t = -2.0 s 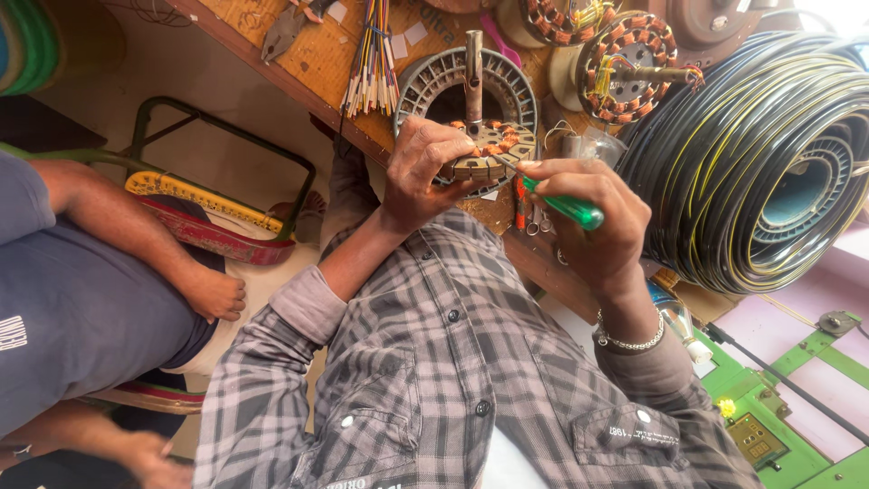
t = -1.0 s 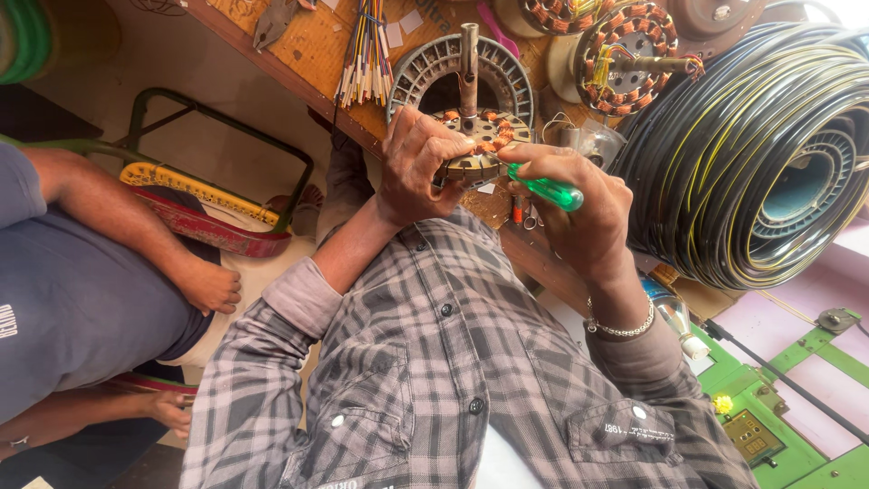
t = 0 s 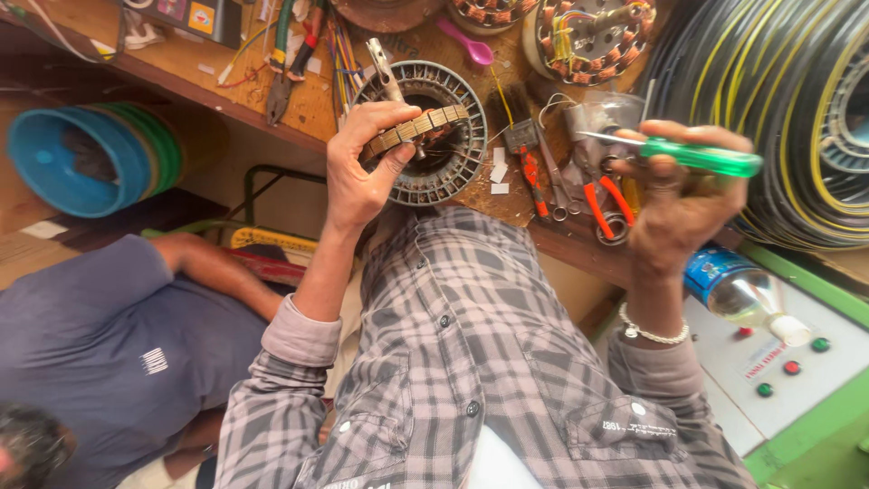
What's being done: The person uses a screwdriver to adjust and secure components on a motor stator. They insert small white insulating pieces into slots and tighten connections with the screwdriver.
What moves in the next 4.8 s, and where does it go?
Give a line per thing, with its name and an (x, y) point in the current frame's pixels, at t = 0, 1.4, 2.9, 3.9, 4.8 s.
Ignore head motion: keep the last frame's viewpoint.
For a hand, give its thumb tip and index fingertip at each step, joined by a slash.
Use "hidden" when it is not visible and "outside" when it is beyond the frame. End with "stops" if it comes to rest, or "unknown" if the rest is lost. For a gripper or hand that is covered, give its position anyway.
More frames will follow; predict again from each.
copper-wound motor stator with shaft: (414, 129) (391, 143) (393, 136) stops
green-handled screwdriver: (672, 151) (618, 128) (526, 135) (446, 155) (428, 156)
left hand: (414, 146)/(412, 112) (400, 168)/(377, 131) (415, 142)/(388, 122) (411, 142)/(387, 116) (409, 136)/(384, 111)
right hand: (660, 152)/(689, 129) (612, 136)/(641, 91) (532, 207)/(547, 137) (453, 157)/(432, 139) (444, 171)/(418, 141)

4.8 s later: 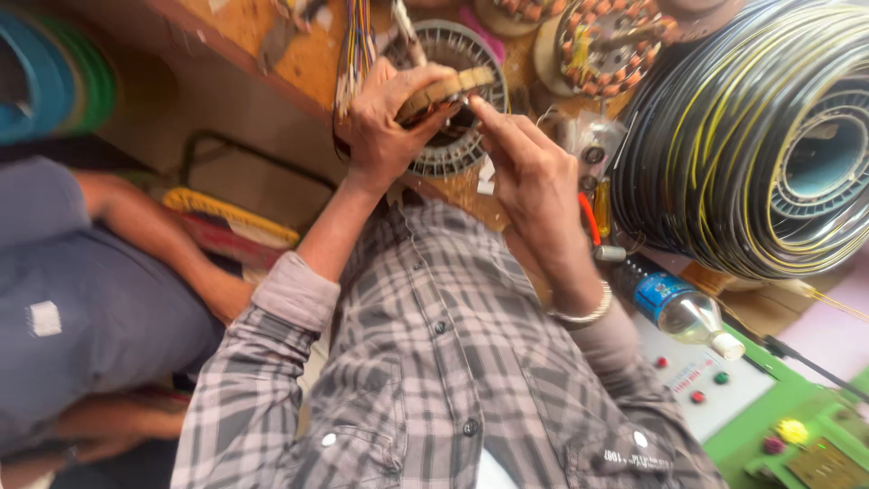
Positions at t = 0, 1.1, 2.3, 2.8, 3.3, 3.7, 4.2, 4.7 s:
copper-wound motor stator with shaft: (441, 94) (427, 92) (381, 102) (396, 93) (412, 84) (394, 96) (388, 104) (403, 91)
green-handled screwdriver: (481, 125) (587, 124) (456, 96) (503, 74) (488, 71) (454, 94) (525, 98) hidden
left hand: (457, 103)/(444, 69) (434, 119)/(413, 69) (444, 114)/(431, 75) (447, 113)/(434, 64) (442, 99)/(431, 64) (440, 108)/(436, 68) (439, 106)/(428, 71) (431, 102)/(422, 73)
right hand: (490, 145)/(478, 107) (572, 134)/(593, 111) (456, 95)/(472, 40) (508, 84)/(551, 2) (482, 79)/(516, 17) (443, 98)/(457, 54) (510, 110)/(571, 58) (517, 67)/(511, 26)

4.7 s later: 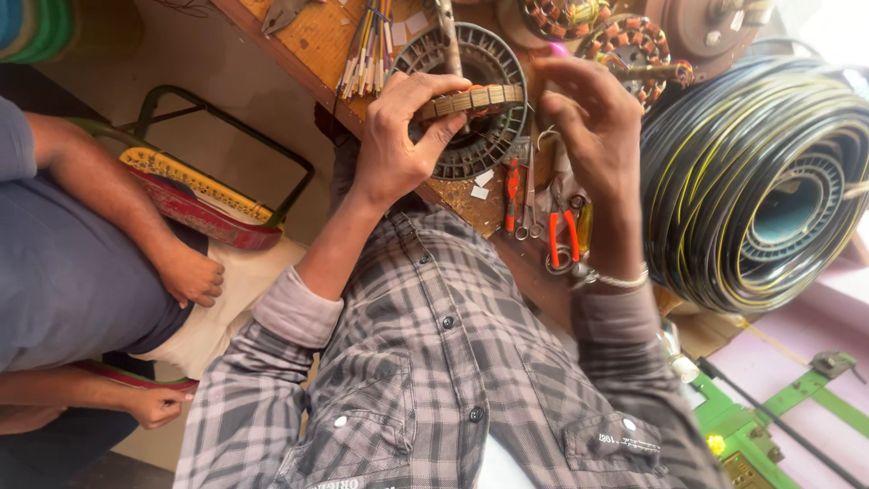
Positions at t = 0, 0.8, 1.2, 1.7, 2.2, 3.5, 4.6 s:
copper-wound motor stator with shaft: (467, 102) (471, 119) (457, 119) (472, 109) (443, 64) stops
steel scissors: (528, 200) (528, 200) (528, 200) (528, 200) (528, 200) (526, 208) (537, 220)
small white insulating piece: hidden hidden hidden hidden hidden (362, 142) (537, 164)
left hand: (465, 115)/(462, 85) (467, 131)/(461, 97) (469, 128)/(453, 92) (338, 91)/(335, 83) (309, 98)/(322, 49) (355, 148)/(363, 134) (542, 153)/(543, 149)
right hand: (547, 97)/(551, 57) (487, 127)/(467, 82) (479, 125)/(466, 85) (525, 125)/(529, 88) (581, 198)/(574, 184) (526, 239)/(535, 223) (485, 308)/(475, 227)

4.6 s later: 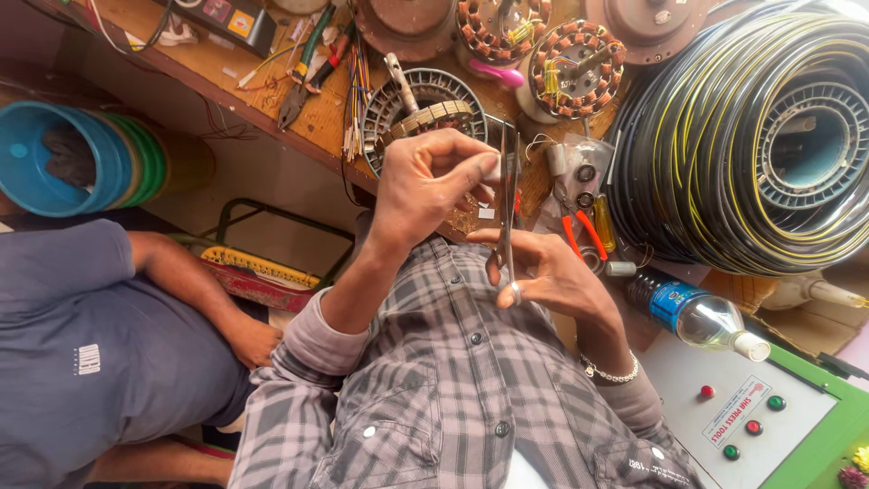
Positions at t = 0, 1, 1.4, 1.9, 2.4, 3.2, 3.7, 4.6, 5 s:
steel scissors: (508, 215) (481, 210) (479, 212) (467, 210) (505, 195) (465, 184) stops
small white insulating piece: (493, 168) (470, 160) (471, 163) (462, 164) (455, 162) (452, 211) (447, 217) (439, 208) (446, 207)
left hand: (491, 158)/(495, 155) (465, 149)/(470, 150) (469, 152)/(472, 157) (458, 151)/(461, 156) (445, 162)/(454, 153) (444, 217)/(444, 208) (441, 220)/(444, 215) (436, 212)/(427, 203) (442, 213)/(439, 201)
right hand: (492, 308)/(471, 240) (477, 295)/(456, 245) (472, 297)/(452, 245) (464, 293)/(450, 252) (490, 260)/(490, 231) (453, 216)/(453, 199) (448, 217)/(455, 216) (442, 205)/(448, 201) (451, 215)/(457, 195)

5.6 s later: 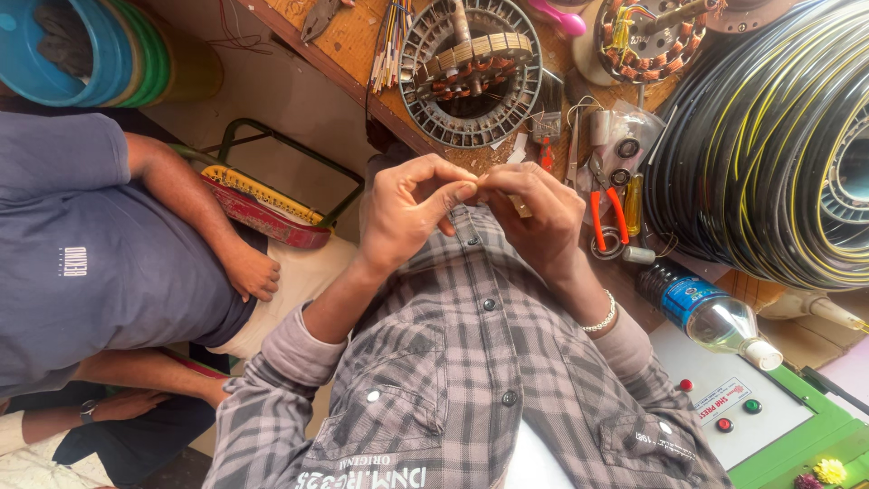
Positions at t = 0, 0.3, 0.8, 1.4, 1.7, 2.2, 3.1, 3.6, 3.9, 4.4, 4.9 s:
small white insulating piece: (478, 185) (476, 192) (482, 180) (502, 193) (510, 199) (482, 61) (487, 52) (479, 59) (474, 63) (477, 65) (465, 66)
left hand: (469, 186)/(473, 179) (469, 193)/(472, 190) (481, 178)/(472, 177) (494, 206)/(501, 176) (504, 195)/(498, 189) (484, 87)/(467, 15) (472, 64)/(461, 39) (476, 77)/(460, 39) (478, 73)/(461, 34) (479, 77)/(459, 42) (472, 76)/(456, 49)
right hand: (483, 185)/(490, 179) (476, 194)/(485, 192) (486, 178)/(490, 172) (512, 189)/(513, 184) (515, 194)/(516, 195) (486, 38)/(495, 44) (496, 42)/(493, 33) (493, 59)/(490, 54) (490, 74)/(478, 57) (491, 74)/(476, 60) (467, 69)/(457, 59)

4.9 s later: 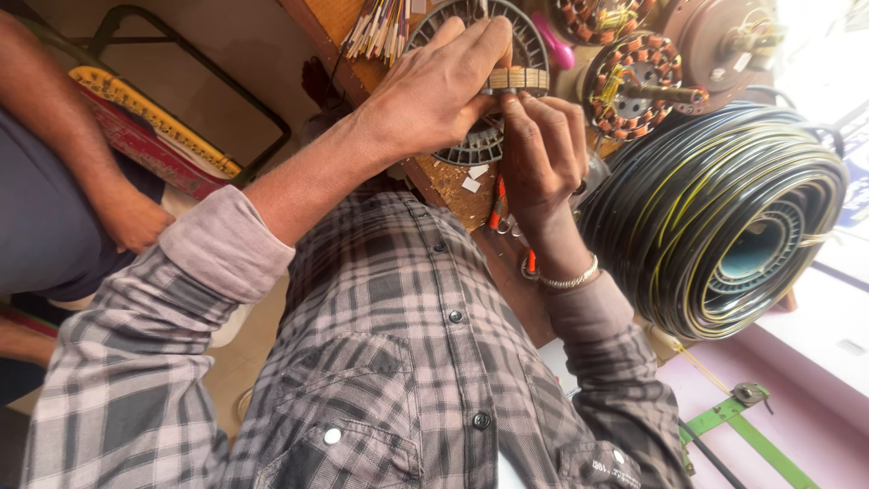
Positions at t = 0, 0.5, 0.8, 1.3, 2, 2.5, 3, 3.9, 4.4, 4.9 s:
copper-wound motor stator with shaft: (500, 79) (494, 80) (491, 113) (482, 101) (485, 91) (484, 90) (485, 90) (485, 90) (514, 71) (509, 87)
green-handled screwdriver: hidden hidden hidden hidden hidden hidden hidden hidden (593, 50) (565, 25)
left hand: (497, 95)/(496, 63) (483, 99)/(489, 67) (490, 126)/(493, 89) (490, 126)/(475, 77) (498, 114)/(472, 68) (496, 114)/(474, 69) (496, 115)/(474, 76) (496, 113)/(473, 76) (504, 98)/(480, 52) (493, 120)/(474, 70)
right hand: (505, 92)/(506, 82) (508, 107)/(502, 90) (499, 124)/(548, 83) (487, 128)/(511, 74) (490, 119)/(509, 62) (493, 119)/(509, 63) (498, 113)/(513, 72) (500, 112)/(512, 75) (555, 150)/(552, 137) (541, 36)/outside

